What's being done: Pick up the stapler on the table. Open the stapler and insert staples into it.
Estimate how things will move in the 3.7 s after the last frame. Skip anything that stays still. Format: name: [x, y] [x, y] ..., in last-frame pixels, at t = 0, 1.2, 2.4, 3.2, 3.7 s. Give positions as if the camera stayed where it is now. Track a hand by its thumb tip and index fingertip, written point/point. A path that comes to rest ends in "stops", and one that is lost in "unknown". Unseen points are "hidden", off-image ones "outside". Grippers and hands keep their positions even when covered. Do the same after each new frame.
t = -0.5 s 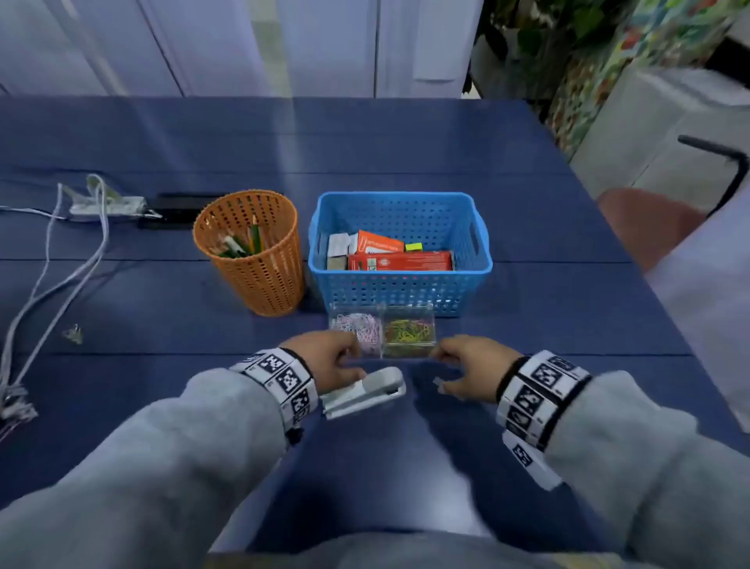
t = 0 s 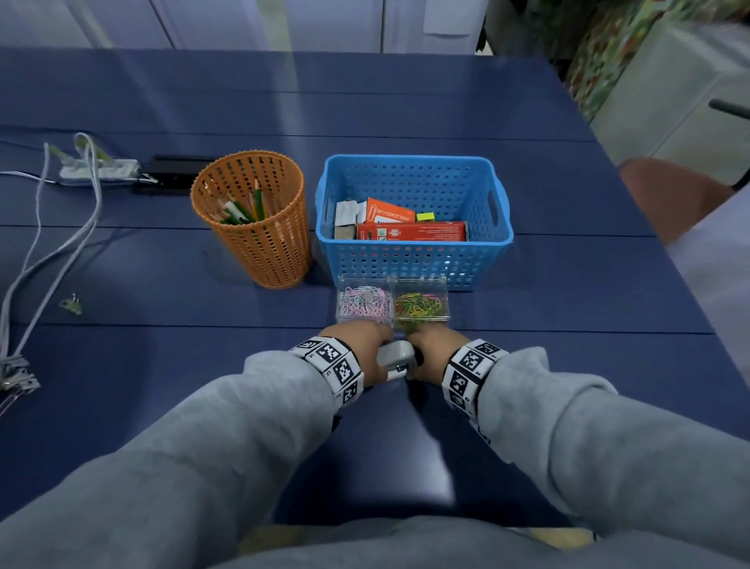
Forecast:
white stapler: [395, 358] [370, 368] [373, 367] [351, 366] [355, 360]
left hand: [388, 371]/[392, 356] [340, 379]/[348, 355] [344, 375]/[350, 356] [307, 382]/[310, 358] [299, 357]/[298, 340]
right hand: [408, 377]/[404, 358] [414, 375]/[412, 348] [409, 348]/[405, 339] [392, 366]/[389, 353] [402, 367]/[404, 355]

